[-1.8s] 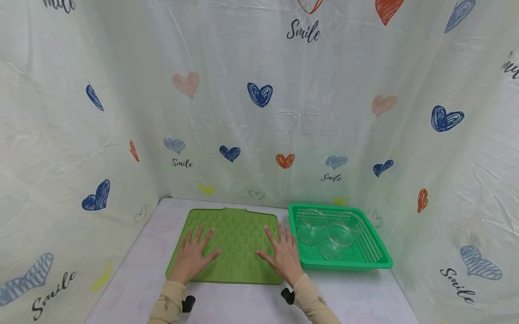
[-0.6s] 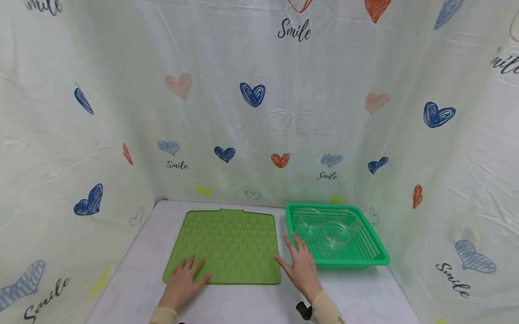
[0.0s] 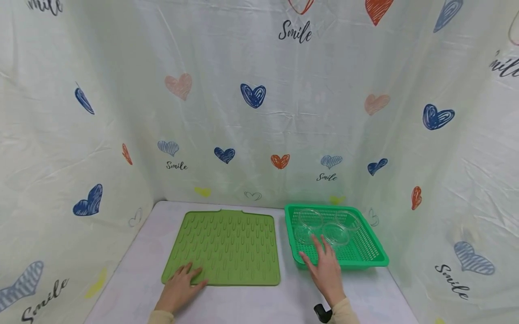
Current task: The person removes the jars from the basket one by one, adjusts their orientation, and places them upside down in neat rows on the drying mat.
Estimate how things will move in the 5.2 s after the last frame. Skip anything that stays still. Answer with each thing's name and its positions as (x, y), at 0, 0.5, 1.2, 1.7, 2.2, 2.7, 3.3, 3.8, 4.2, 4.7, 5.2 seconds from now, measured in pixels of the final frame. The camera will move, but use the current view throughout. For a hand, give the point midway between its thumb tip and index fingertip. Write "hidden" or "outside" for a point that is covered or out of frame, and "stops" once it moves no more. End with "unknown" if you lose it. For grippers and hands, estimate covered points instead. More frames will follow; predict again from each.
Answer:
clear plastic jar: (332, 239) (332, 239) (332, 239) (332, 239) (332, 241) (332, 240) (333, 238) (334, 231) (329, 227) (312, 226) (293, 231)
right hand: (305, 246) (322, 244) (338, 242) (341, 243) (334, 248) (334, 241) (338, 237) (338, 229) (331, 225) (313, 226) (290, 234)

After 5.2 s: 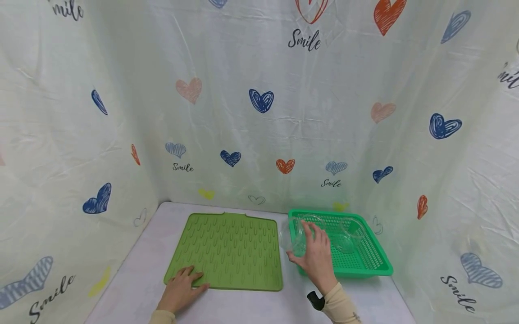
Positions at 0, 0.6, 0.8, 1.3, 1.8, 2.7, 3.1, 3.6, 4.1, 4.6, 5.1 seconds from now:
clear plastic jar: (298, 236) (290, 242) (289, 243) (288, 245) (286, 246) (276, 249) (276, 249) (275, 249) (272, 245) stops
left hand: (201, 283) (201, 283) (201, 282) (211, 243) (249, 237) (269, 245) (270, 245) (269, 245) (261, 240) stops
right hand: (294, 239) (285, 245) (284, 246) (281, 247) (279, 248) (271, 253) (272, 253) (271, 254) (278, 245) (307, 226) (294, 233)

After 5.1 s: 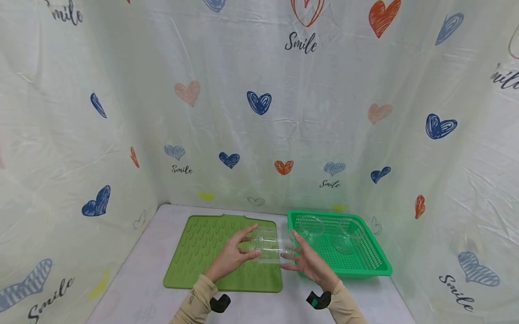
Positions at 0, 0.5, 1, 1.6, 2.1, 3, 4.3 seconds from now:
clear plastic jar: (270, 246) (271, 248) (270, 244) (271, 239) (265, 237) (237, 223) (204, 226)
left hand: (256, 241) (256, 242) (243, 244) (205, 264) (194, 285) stops
right hand: (293, 234) (289, 238) (289, 235) (289, 232) (281, 229) (248, 213) (203, 224)

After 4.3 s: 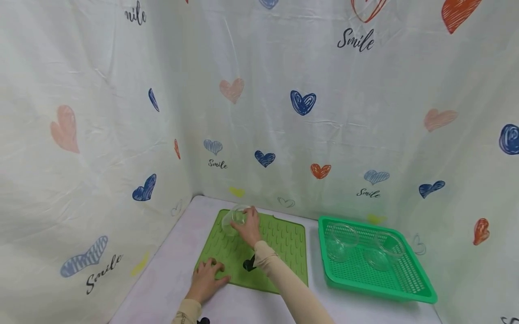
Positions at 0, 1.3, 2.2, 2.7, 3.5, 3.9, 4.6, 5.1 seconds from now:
right hand: (234, 219) (227, 220) (238, 240) (251, 262) (300, 273) (340, 270) (374, 262) (367, 249)

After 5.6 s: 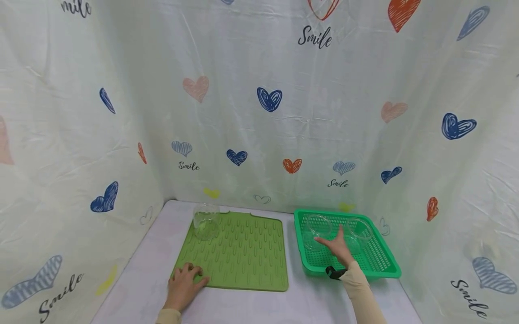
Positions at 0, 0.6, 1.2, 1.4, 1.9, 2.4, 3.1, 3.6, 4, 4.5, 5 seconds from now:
clear plastic jar: (317, 233) (317, 233) (316, 233) (316, 232) (320, 233) (324, 232) (316, 230) (295, 237) (286, 242) (283, 244) (278, 247)
left hand: (201, 281) (202, 281) (202, 281) (202, 281) (202, 281) (202, 281) (202, 281) (201, 281) (202, 278) (231, 235) (261, 240)
right hand: (329, 234) (321, 234) (318, 233) (318, 233) (321, 233) (327, 232) (314, 228) (288, 237) (276, 243) (271, 246) (269, 252)

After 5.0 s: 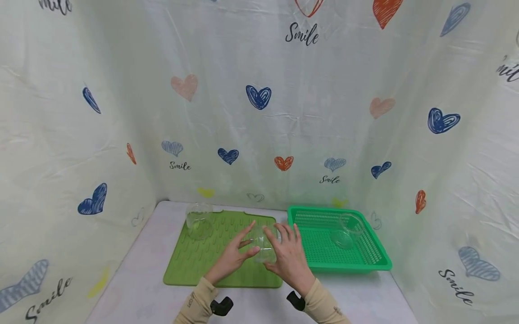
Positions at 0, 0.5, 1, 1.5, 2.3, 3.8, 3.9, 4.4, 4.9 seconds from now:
clear plastic jar: (268, 244) (268, 245) (265, 244) (265, 244) (263, 244) (244, 222) (242, 222) (236, 223) (232, 222)
left hand: (254, 238) (254, 239) (247, 237) (245, 239) (226, 242) (190, 279) stops
right hand: (261, 249) (260, 252) (288, 225) (280, 236) (277, 236) (246, 216) (243, 217) (234, 224) (234, 227)

